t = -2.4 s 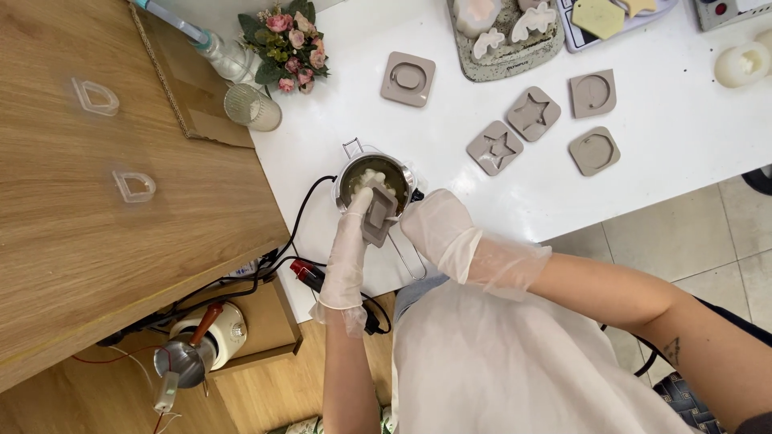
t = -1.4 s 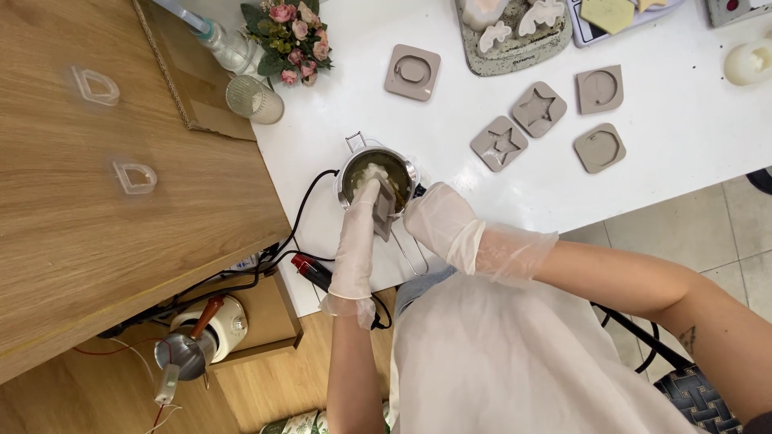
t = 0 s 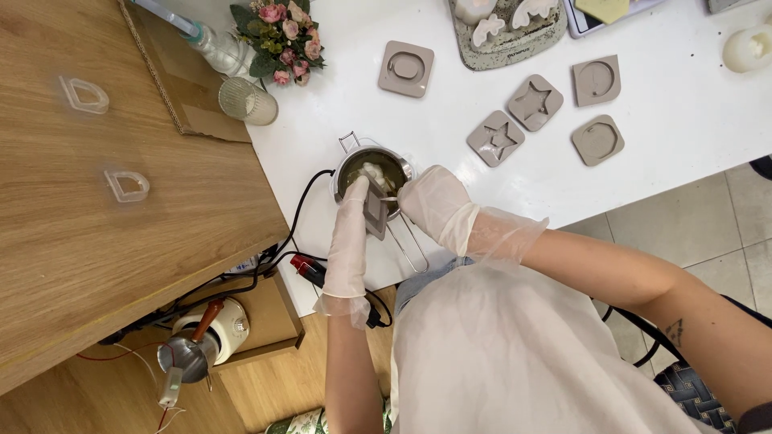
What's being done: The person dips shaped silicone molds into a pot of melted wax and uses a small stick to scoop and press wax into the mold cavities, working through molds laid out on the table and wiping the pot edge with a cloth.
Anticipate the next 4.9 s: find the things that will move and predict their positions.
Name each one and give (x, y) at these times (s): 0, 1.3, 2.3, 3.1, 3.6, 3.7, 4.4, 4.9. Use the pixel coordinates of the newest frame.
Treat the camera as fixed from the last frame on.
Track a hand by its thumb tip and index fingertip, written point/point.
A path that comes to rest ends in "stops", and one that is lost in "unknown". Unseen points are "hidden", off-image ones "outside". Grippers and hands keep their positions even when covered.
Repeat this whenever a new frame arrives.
gray silicone mold with square cavity: (375, 211) (363, 187) (358, 184) stops
small yellow-handled craft tool: (391, 199) hidden hidden hidden hidden hidden hidden (375, 183)
left hand: (359, 179)/(372, 174) (377, 148)/(382, 172) (369, 143)/(374, 167) stops
right hand: (421, 198)/(423, 199) (402, 174)/(404, 170) (401, 178)/(404, 176) (392, 177)/(393, 171) (385, 177)/(391, 171) (386, 177)/(394, 173) (397, 175)/(399, 173) (394, 178)/(398, 177)

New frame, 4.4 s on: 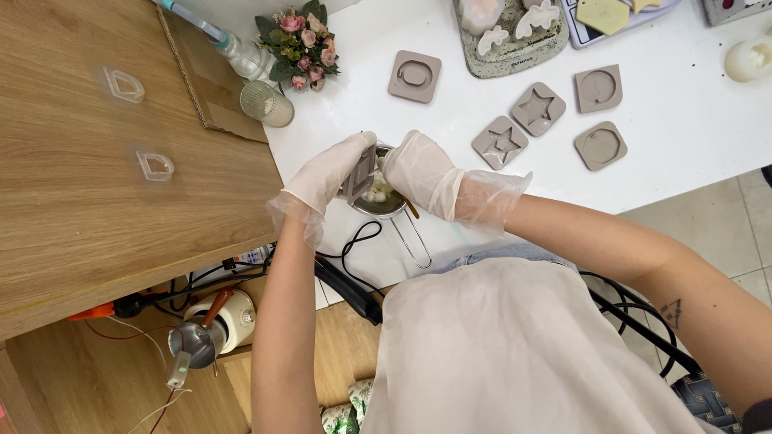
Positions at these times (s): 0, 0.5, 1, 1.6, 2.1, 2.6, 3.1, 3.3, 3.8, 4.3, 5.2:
gray silicone mold with square cavity: (361, 175) (361, 176) (363, 175) (363, 175) (363, 176) (361, 175) (361, 175) (361, 175) (360, 174) (359, 174) (341, 184)
small yellow-handled craft tool: hidden (379, 176) (379, 175) hidden hidden (379, 177) (384, 178) (388, 172) (384, 173) (382, 176) (400, 173)
left hand: (369, 134)/(376, 158) (370, 137)/(376, 161) (373, 136)/(378, 162) (374, 136)/(378, 164) (375, 137)/(379, 160) (373, 136)/(377, 160) (371, 136)/(377, 160) (372, 135)/(377, 159) (371, 135)/(377, 160) (369, 135)/(374, 163) (333, 144)/(350, 165)
right hand: (400, 169)/(402, 167) (397, 172)/(401, 170) (397, 171)/(401, 169) (407, 170)/(409, 168) (404, 171)/(409, 169) (393, 171)/(400, 169) (396, 174)/(393, 169) (400, 174)/(393, 170) (401, 172)/(383, 167) (402, 174)/(381, 169) (431, 175)/(407, 161)

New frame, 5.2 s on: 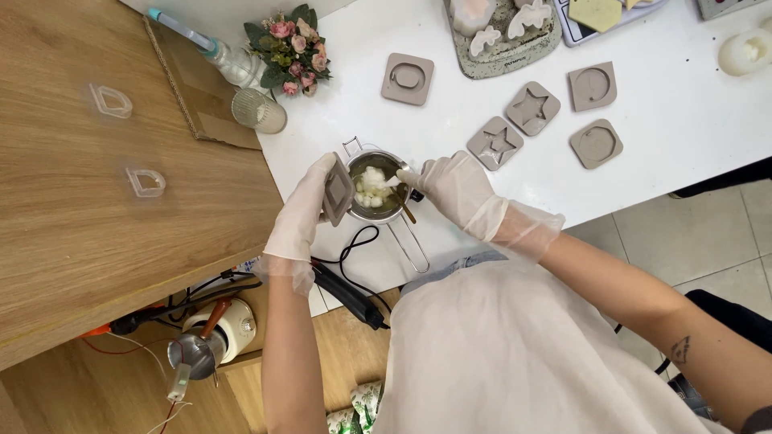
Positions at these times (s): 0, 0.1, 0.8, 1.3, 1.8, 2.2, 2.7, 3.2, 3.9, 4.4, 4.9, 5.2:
gray silicone mold with square cavity: (338, 193) (339, 193) (339, 197) (348, 196) (362, 200) stops
small yellow-handled craft tool: (397, 180) (401, 178) (425, 177) (389, 194) (383, 198) (377, 205) hidden hidden (383, 202) (373, 187) (380, 192) (381, 195)
left hand: (329, 153)/(346, 173) (327, 156)/(346, 176) (325, 161)/(345, 177) (334, 161)/(358, 176) (355, 161)/(370, 178) (358, 161)/(375, 182) (361, 165)/(379, 187) (358, 161)/(374, 181) (355, 162)/(372, 181) (357, 158)/(372, 179) (364, 164)/(379, 182) (364, 166)/(379, 180)
right hand: (428, 182)/(404, 168) (441, 178)/(407, 165) (469, 180)/(428, 162) (416, 198)/(396, 183) (405, 198)/(397, 191) (399, 199)/(395, 192) (404, 202)/(406, 203) (397, 190)/(396, 178) (406, 196)/(406, 195) (401, 192)/(401, 186) (411, 199)/(410, 194) (410, 199)/(411, 197)

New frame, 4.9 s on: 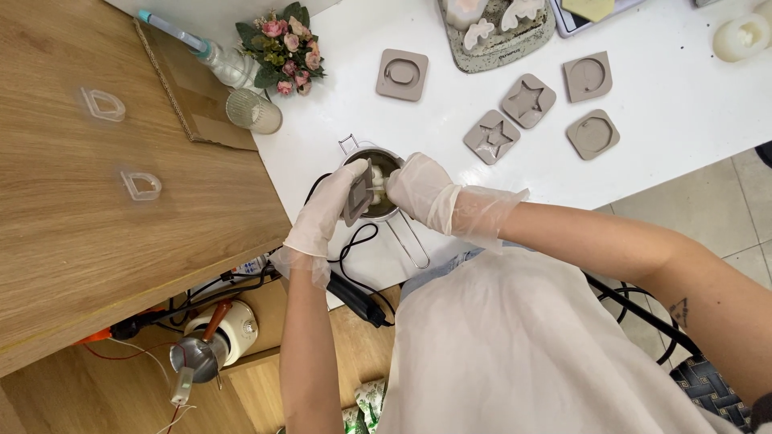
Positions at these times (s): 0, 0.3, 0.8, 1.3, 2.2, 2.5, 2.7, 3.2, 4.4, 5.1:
left hand: (362, 159)/(378, 176) (361, 161)/(378, 175) (363, 164)/(373, 182) (359, 158)/(367, 172) (352, 164)/(361, 170) (353, 166)/(363, 170) (351, 166)/(362, 169) (348, 164)/(358, 166) (347, 161)/(360, 165) (317, 180)/(341, 176)
right hand: (411, 194)/(409, 189) (410, 194)/(411, 191) (398, 191)/(399, 187) (400, 184)/(403, 182) (398, 187)/(398, 185) (391, 188)/(387, 183) (392, 188)/(386, 182) (397, 184)/(381, 177) (401, 183)/(389, 178) (407, 195)/(390, 177)

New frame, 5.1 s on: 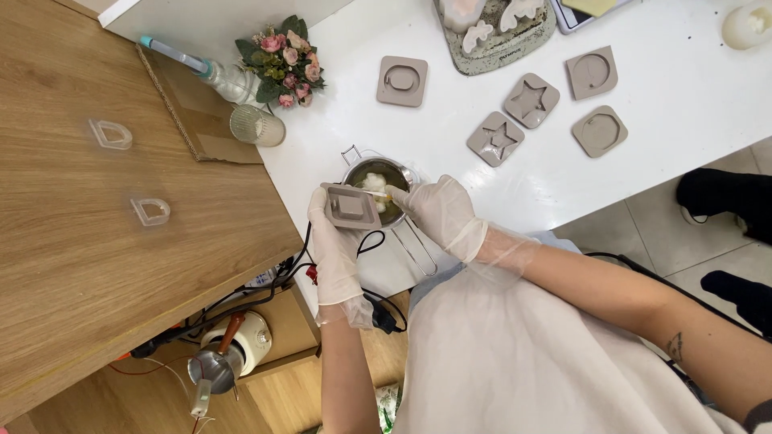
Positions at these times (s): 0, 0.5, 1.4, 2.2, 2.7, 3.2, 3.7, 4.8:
gray silicone mold with square cavity: (352, 207) (355, 219) (340, 227) (478, 269) (488, 186) (460, 91) (465, 102) (465, 102)
gray silicone mold with star cavity: (495, 139) (495, 139) (495, 139) (495, 139) (495, 139) (495, 139) (487, 146) (417, 221)
small yellow-handled craft tool: (381, 194) (388, 198) (398, 202) (537, 182) (665, 132) outside (722, 19) (499, 141)
left hand: (318, 191)/(342, 186) (318, 203)/(342, 193) (302, 224)/(331, 199) (439, 271)/(451, 250) (464, 181)/(476, 173) (450, 99)/(424, 116) (482, 154)/(469, 171) (396, 235)/(396, 182)
right hand: (408, 203)/(391, 186) (412, 205)/(395, 188) (407, 203)/(408, 202) (534, 162)/(504, 195) (676, 127)/(629, 149) outside/(739, 84) (735, 14)/(697, 52) (507, 153)/(489, 170)

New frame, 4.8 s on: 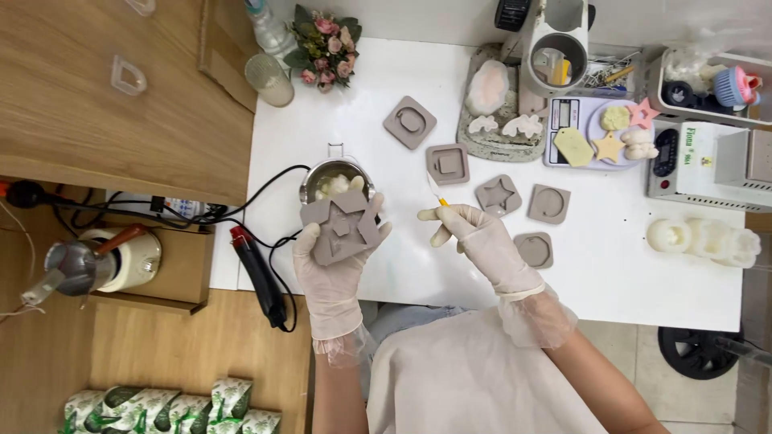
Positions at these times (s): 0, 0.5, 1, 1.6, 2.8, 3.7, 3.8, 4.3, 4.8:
gray silicone mold with star cavity: (341, 227) (311, 196) (327, 185) (330, 188) (278, 193) (296, 187) (292, 184) (301, 181) (304, 181)
small yellow-handled craft tool: (443, 201) (437, 208) (387, 188) (344, 181) (372, 192) (324, 202) (324, 204) (324, 200) (314, 207)
left hand: (317, 228)/(345, 188) (323, 196)/(323, 190) (348, 206)/(321, 207) (347, 205)/(320, 202) (250, 185)/(288, 173) (276, 177)/(308, 169) (274, 175)/(312, 165) (285, 174)/(299, 174) (284, 174)/(307, 167)
right hand: (443, 213)/(425, 221) (435, 216)/(421, 223) (384, 202)/(382, 184) (369, 189)/(365, 182) (374, 203)/(375, 186) (351, 208)/(330, 179) stops

